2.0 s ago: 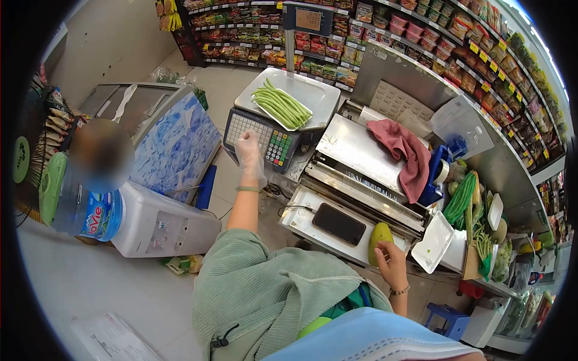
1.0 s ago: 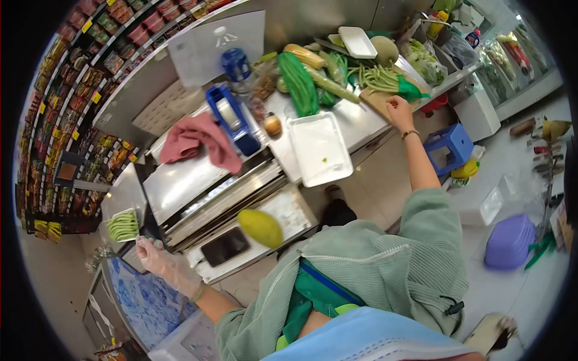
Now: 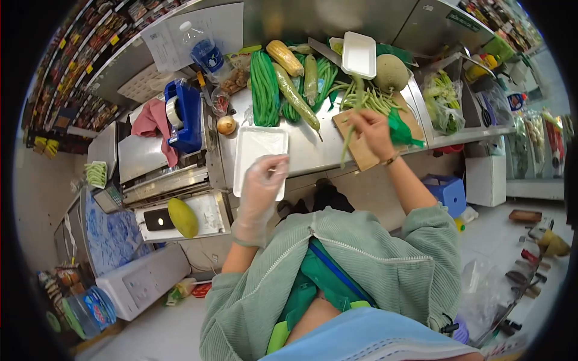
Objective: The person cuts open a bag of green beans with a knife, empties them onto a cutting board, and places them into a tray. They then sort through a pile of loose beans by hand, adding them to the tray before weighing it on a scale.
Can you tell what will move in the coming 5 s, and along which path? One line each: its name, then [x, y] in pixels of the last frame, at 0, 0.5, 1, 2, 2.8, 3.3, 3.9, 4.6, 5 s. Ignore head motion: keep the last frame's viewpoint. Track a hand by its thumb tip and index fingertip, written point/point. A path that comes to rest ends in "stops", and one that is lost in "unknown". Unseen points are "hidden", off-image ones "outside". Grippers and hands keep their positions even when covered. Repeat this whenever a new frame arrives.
bunch of green beans: [352, 122] [359, 129] [360, 117] [349, 103] [333, 118] [318, 125] [315, 129] [357, 101] [341, 110]
long green bean: hidden hidden hidden [394, 89] [393, 102] [381, 77] [386, 81] stops
left hand: [284, 165]/[286, 160] [358, 139]/[357, 147] [359, 130]/[356, 135] [361, 101]/[361, 102] [349, 109]/[348, 111] [324, 116]/[323, 115] [323, 120]/[321, 119] [372, 97]/[369, 97] [351, 100]/[352, 100]
right hand: [351, 115]/[346, 118] [363, 107]/[359, 116] [363, 87]/[357, 95] [371, 110]/[371, 108] [374, 122]/[374, 128] [375, 93]/[375, 91] [382, 107]/[380, 104] [379, 104]/[375, 106] [371, 116]/[370, 117]

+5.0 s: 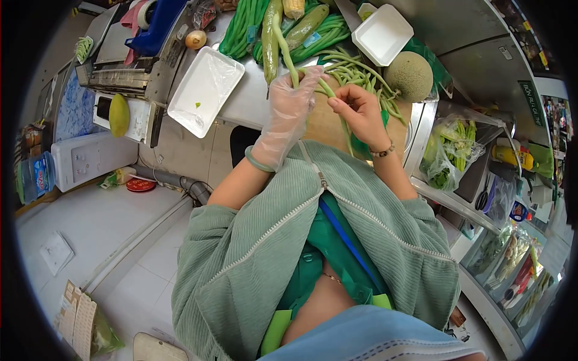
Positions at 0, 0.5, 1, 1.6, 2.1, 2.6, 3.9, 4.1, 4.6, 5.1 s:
bunch of green beans: [294, 74] [278, 76] [300, 78] [289, 83] [286, 89] [286, 86] [282, 88] [269, 85] [277, 86] [277, 86]
green mesh bag of beans: [368, 122] [368, 122] [368, 122] [368, 122] [368, 122] [378, 113] [371, 118] stops
left hand: [313, 68]/[318, 70] [296, 65]/[303, 64] [329, 87]/[329, 93] [302, 78]/[306, 82] [285, 76]/[292, 77] [290, 81]/[301, 83] [299, 79]/[299, 83] [288, 76]/[289, 76] [287, 82]/[294, 86] [293, 81]/[296, 85]
right hand: [331, 102]/[332, 102] [332, 109]/[327, 115] [328, 111]/[329, 119] [316, 120]/[317, 131] [317, 118]/[317, 128] [349, 112]/[352, 105] [321, 104]/[318, 108] [325, 115]/[322, 120] [308, 126]/[311, 135] [341, 106]/[344, 104]

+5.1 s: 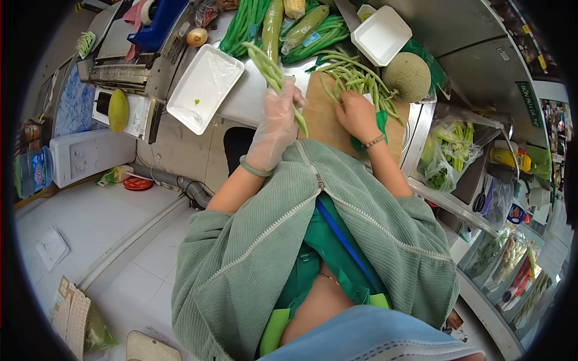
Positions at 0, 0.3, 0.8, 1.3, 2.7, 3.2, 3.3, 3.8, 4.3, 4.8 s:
bunch of green beans: [276, 83] [282, 81] [260, 81] [258, 84] [286, 85] [270, 82] [273, 82] [272, 84] [258, 85] [271, 83]
left hand: [292, 78]/[295, 82] [304, 80]/[307, 79] [281, 75]/[287, 75] [268, 73]/[276, 74] [305, 83]/[304, 78] [299, 82]/[301, 78] [303, 85]/[303, 80] [299, 82]/[301, 81] [281, 76]/[282, 74] [297, 80]/[296, 80]
right hand: [339, 105]/[343, 103] [322, 105]/[324, 101] [325, 109]/[330, 108] [325, 115]/[321, 122] [337, 106]/[337, 106] [327, 105]/[320, 111] [324, 100]/[317, 108] [319, 103]/[312, 113] [320, 115]/[317, 126] [319, 111]/[318, 120]

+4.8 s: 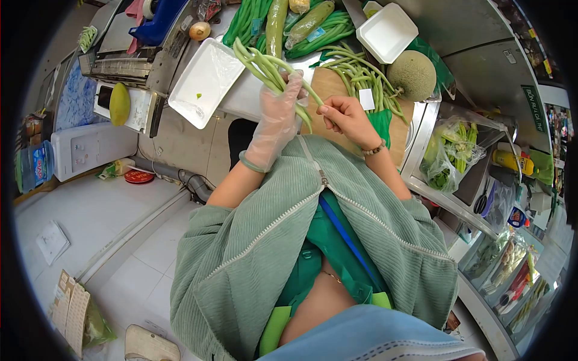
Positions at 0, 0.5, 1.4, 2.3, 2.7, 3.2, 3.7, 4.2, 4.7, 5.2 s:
bunch of green beans: [274, 78] [276, 78] [285, 93] [294, 101] [267, 87] [264, 87] [274, 88] [270, 85] [293, 95] [294, 94]
left hand: [300, 75]/[300, 75] [297, 75]/[297, 75] [287, 73]/[293, 75] [300, 82]/[308, 87] [286, 74]/[288, 78] [295, 79]/[289, 83] [293, 78]/[289, 84] [284, 74]/[286, 79] [300, 81]/[307, 82] [310, 91]/[311, 83]
right hand: [322, 107]/[321, 117] [320, 109]/[320, 121] [330, 104]/[332, 105] [318, 113]/[318, 108] [326, 106]/[329, 109] [323, 104]/[324, 103] [325, 104]/[328, 103] [324, 101]/[326, 100] [319, 101]/[320, 99] [349, 77]/[349, 78]

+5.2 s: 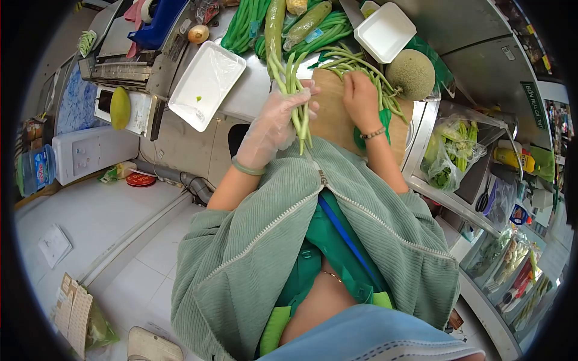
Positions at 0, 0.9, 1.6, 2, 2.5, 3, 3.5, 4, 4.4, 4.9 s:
bunch of green beans: [293, 96] [287, 89] [280, 87] [286, 89] [296, 93] [294, 89] [295, 86] [272, 86] [282, 89] [297, 81]
left hand: [309, 93]/[309, 84] [306, 85]/[302, 84] [300, 78]/[300, 74] [290, 87]/[298, 83] [299, 79]/[299, 74] [308, 86]/[307, 83] [317, 85]/[314, 81] [288, 71]/[290, 73] [301, 76]/[302, 76] [319, 74]/[318, 70]
right hand: [347, 77]/[347, 78] [353, 106]/[356, 100] [328, 107]/[328, 104] [325, 105]/[323, 103] [323, 104]/[319, 113] [323, 105]/[315, 111] [326, 104]/[319, 110] [342, 94]/[344, 94] [347, 87]/[350, 83] [332, 83]/[327, 86]

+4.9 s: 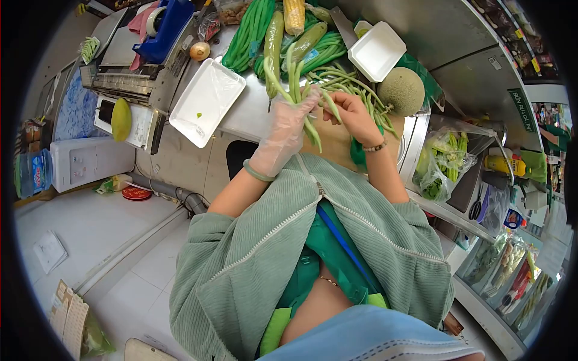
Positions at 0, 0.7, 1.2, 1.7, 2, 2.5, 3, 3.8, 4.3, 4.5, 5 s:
bunch of green beans: [295, 101] [269, 92] [268, 95] [269, 94] [288, 98] [312, 106] [289, 99] [280, 99] [269, 99] [284, 100] [284, 100]
left hand: [316, 95]/[314, 91] [290, 82]/[292, 84] [281, 83]/[285, 85] [288, 88]/[290, 84] [310, 103]/[306, 97] [328, 123]/[322, 115] [308, 103]/[306, 105] [303, 99]/[302, 97] [288, 92]/[289, 98] [303, 99]/[303, 104] [305, 101]/[304, 101]
right hand: [328, 103]/[322, 106] [331, 112]/[330, 117] [327, 120]/[327, 125] [320, 130]/[318, 139] [325, 111]/[319, 113] [337, 75]/[329, 73] [354, 123]/[356, 117] [317, 120]/[317, 122] [348, 119]/[352, 116] [351, 120]/[355, 117] [333, 106]/[338, 102]

